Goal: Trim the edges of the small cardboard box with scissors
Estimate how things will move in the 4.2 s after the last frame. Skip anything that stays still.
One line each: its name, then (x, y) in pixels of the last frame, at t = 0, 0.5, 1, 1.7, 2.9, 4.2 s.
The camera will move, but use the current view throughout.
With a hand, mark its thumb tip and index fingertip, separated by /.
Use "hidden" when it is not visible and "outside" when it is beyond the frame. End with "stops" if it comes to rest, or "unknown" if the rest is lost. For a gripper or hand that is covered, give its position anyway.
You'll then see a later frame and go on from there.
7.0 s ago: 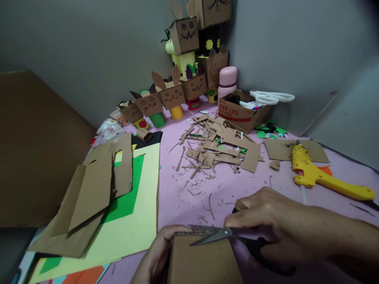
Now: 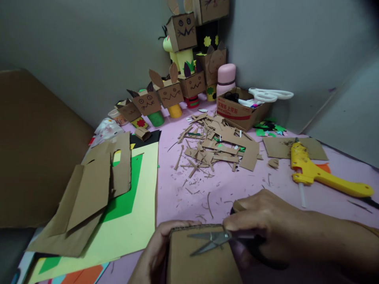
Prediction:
small brown cardboard box: (203, 257) (199, 258) (199, 261) (201, 261) (206, 263) (209, 264)
black-handled scissors: (238, 239) (235, 231) stops
left hand: outside/(183, 231) (173, 265)/(182, 232) outside/(182, 234) outside/(184, 234) outside/(180, 240) (184, 270)/(191, 241)
right hand: (242, 250)/(242, 249) (237, 253)/(236, 235) (240, 256)/(244, 242) (242, 250)/(244, 242) (243, 239)/(243, 239) (245, 230)/(237, 235)

